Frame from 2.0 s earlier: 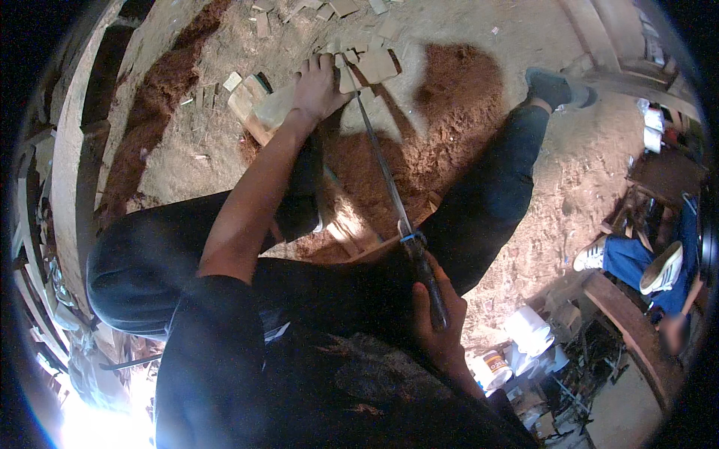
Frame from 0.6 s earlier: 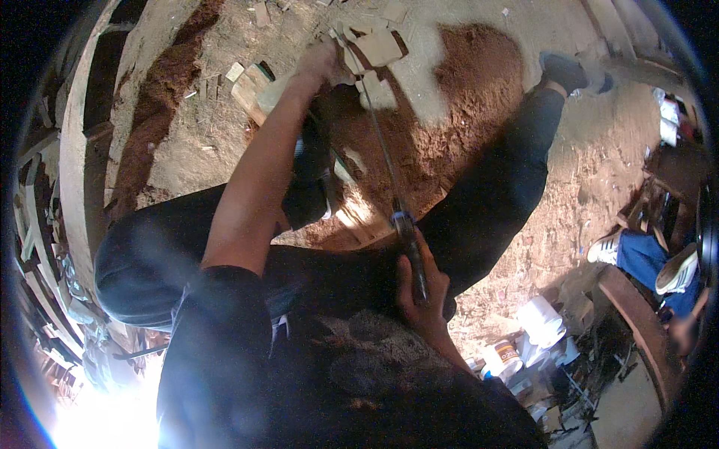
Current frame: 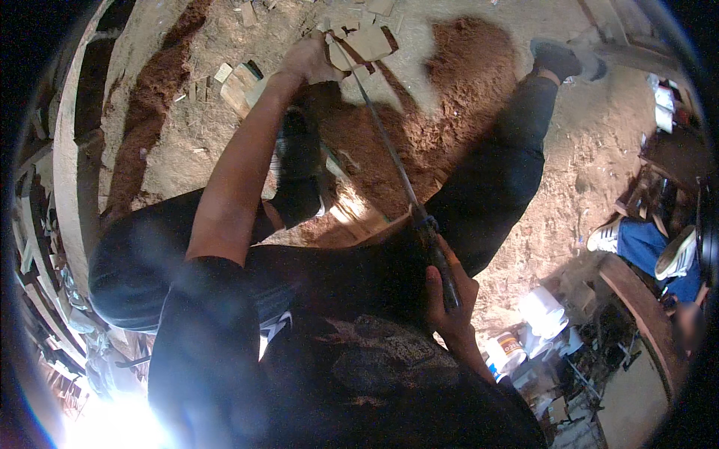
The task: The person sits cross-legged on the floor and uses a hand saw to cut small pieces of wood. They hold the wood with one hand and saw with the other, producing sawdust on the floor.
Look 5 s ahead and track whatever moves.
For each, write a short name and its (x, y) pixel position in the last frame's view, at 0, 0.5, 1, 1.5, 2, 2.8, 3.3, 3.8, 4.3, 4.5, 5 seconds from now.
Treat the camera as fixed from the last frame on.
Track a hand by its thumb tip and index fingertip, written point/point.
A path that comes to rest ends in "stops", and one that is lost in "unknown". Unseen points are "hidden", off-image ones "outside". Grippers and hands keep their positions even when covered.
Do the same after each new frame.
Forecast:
hand saw with blue band: (411, 196) (420, 179) (399, 188) (408, 182) (387, 152) (373, 114) (350, 71) (357, 97) (355, 106) (354, 87) (345, 88)
small flat wood piece: (338, 56) (341, 42) (337, 44) (341, 46) (341, 50) (341, 57) (344, 55) (349, 62) (343, 63) (346, 55) (320, 37)
left hand: (343, 74)/(320, 37) (331, 46)/(320, 37) (347, 66)/(316, 31) (350, 73)/(324, 43) (349, 73)/(320, 46) (347, 80)/(324, 51) (340, 73)/(323, 51) (345, 80)/(329, 50) (342, 80)/(324, 50) (350, 77)/(330, 45) (312, 34)/(305, 38)
right hand: (431, 266)/(440, 236) (444, 266)/(451, 233) (420, 256)/(429, 228) (430, 248)/(436, 219) (407, 213)/(413, 184) (385, 157)/(392, 133) (358, 121)/(370, 100) (356, 138)/(372, 113) (351, 153)/(365, 127) (354, 137)/(369, 112) (350, 139)/(363, 114)

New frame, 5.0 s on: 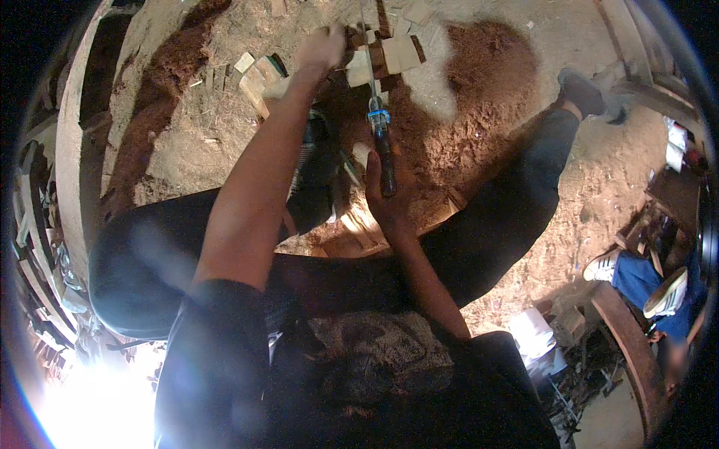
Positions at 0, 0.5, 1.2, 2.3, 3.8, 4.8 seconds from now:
hand saw with blue band: (375, 101) (375, 99) (361, 82) (374, 81) (384, 121) (380, 117)
left hand: (344, 35)/(336, 37) (355, 37)/(336, 49) (335, 39)/(320, 47) (351, 35)/(338, 46) (342, 30)/(330, 46) (339, 32)/(321, 43)
right hand: (375, 154)/(391, 130) (375, 164)/(380, 140) (359, 142)/(375, 114) (372, 141)/(385, 119) (375, 166)/(381, 143) (371, 164)/(390, 136)

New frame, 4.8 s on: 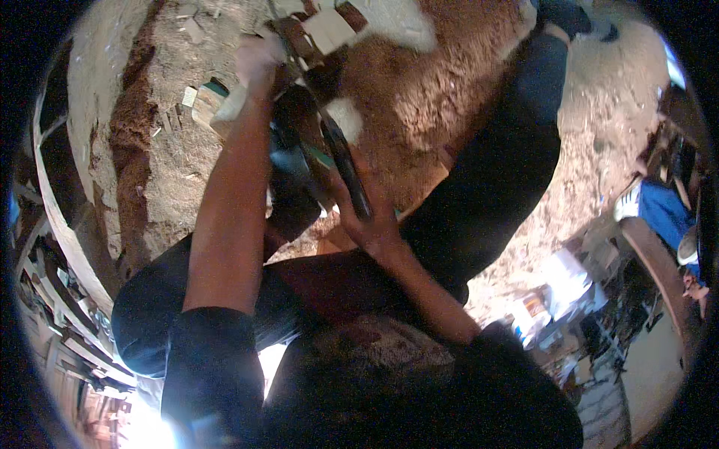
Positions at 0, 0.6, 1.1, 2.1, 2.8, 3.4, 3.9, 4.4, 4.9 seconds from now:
hand saw with blue band: (319, 110) (324, 98) (390, 83) (393, 83) (390, 81) (390, 81) (396, 86) (390, 87) (391, 90)
small flat wood piece: hidden hidden (270, 48) (280, 63) (280, 56) (281, 57) (286, 53) (279, 59) (279, 59)
left hand: (266, 28)/(256, 45) (256, 26)/(243, 41) (255, 21)/(252, 37) (288, 68)/(275, 45) (272, 59)/(268, 53) (277, 61)/(261, 52) (285, 63)/(267, 53) (286, 60)/(256, 38) (287, 61)/(261, 36)
right hand: (325, 163)/(338, 125) (345, 168)/(354, 136) (417, 152)/(408, 149) (410, 131)/(400, 137) (409, 130)/(403, 130) (406, 132)/(399, 134) (414, 138)/(404, 155) stops

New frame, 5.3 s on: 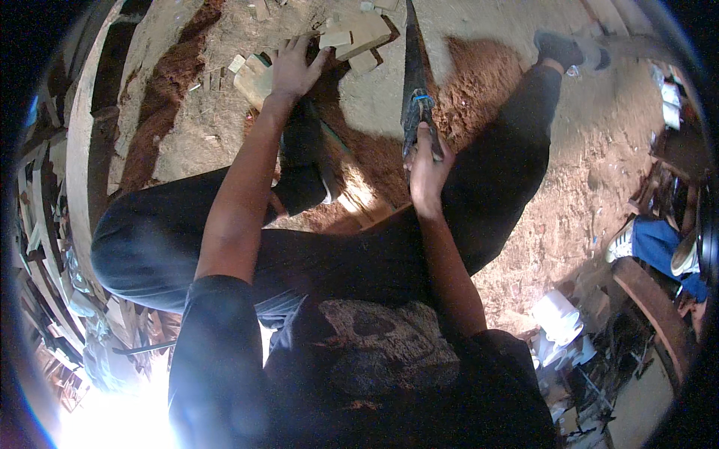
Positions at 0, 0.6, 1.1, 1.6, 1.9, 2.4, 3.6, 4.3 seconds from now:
hand saw with blue band: (417, 83) (416, 83) (472, 66) (463, 60) (428, 37) (364, 57) (349, 65) (349, 60)
left hand: (331, 52)/(313, 33) (336, 55)/(312, 29) (342, 65)/(310, 32) (329, 60)/(308, 39) (333, 46)/(317, 31) (335, 53)/(326, 37) (333, 58)/(330, 47) (333, 54)/(332, 43)
right hand: (423, 125)/(417, 140) (424, 126)/(420, 135) (497, 95)/(489, 108) (483, 85)/(479, 97) (443, 80)/(437, 85) (375, 103)/(375, 95) (358, 109)/(361, 94) (354, 103)/(363, 85)

